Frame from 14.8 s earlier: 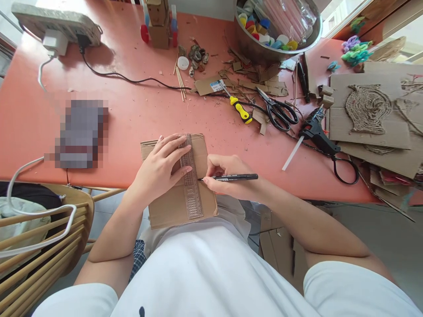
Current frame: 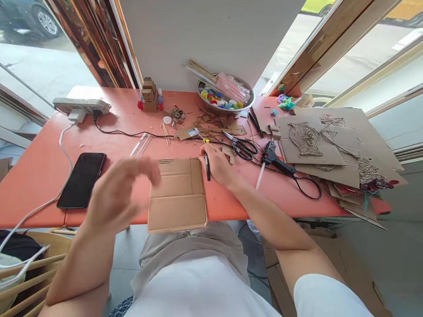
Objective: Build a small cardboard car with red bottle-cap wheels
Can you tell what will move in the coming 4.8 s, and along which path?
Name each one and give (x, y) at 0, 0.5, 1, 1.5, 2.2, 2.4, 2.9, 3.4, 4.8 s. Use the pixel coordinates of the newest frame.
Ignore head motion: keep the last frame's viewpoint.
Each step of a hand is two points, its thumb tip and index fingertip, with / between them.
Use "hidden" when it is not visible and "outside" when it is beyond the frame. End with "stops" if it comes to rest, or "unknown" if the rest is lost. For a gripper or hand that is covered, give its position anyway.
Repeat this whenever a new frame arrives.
rectangular brown cardboard sheet: (177, 194) (177, 194) (175, 195) (177, 176) (200, 99) (191, 103) (160, 100) (175, 109) (176, 110)
black marker pen: (208, 166) (241, 181) (232, 166) stops
black-handled scissors: (239, 145) (239, 145) (238, 144) (247, 136) (255, 128) (246, 130) (199, 141) (189, 159) (187, 160)
right hand: (199, 157)/(200, 157) (230, 173)/(227, 174) (242, 153)/(235, 149) (224, 142)/(238, 152) (223, 118)/(231, 128) (215, 126)/(221, 133) (201, 143)/(194, 161) (176, 159)/(184, 172) (173, 161)/(186, 171)

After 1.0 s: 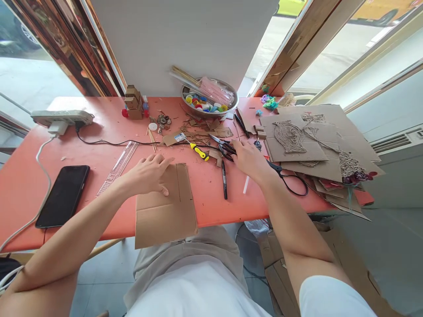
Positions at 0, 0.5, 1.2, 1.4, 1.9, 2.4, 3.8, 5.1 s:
rectangular brown cardboard sheet: (165, 203) (164, 184) (181, 106) (172, 110) (141, 109) (155, 117) (156, 118) (158, 115)
black-handled scissors: (225, 146) (227, 141) (235, 132) (225, 135) (177, 149) (169, 168) stops
left hand: (165, 191)/(173, 163) (166, 152)/(166, 151) (170, 152)/(165, 167) (163, 145)/(165, 147) (143, 134)/(133, 141) (156, 146)/(152, 147) (159, 147)/(155, 151) (164, 149)/(157, 153)
right hand: (230, 155)/(223, 152) (205, 148)/(222, 155) (203, 123)/(214, 132) (196, 132)/(204, 138) (178, 151)/(179, 167) (157, 169)/(169, 180) (155, 170)/(171, 179) (154, 169)/(174, 179)

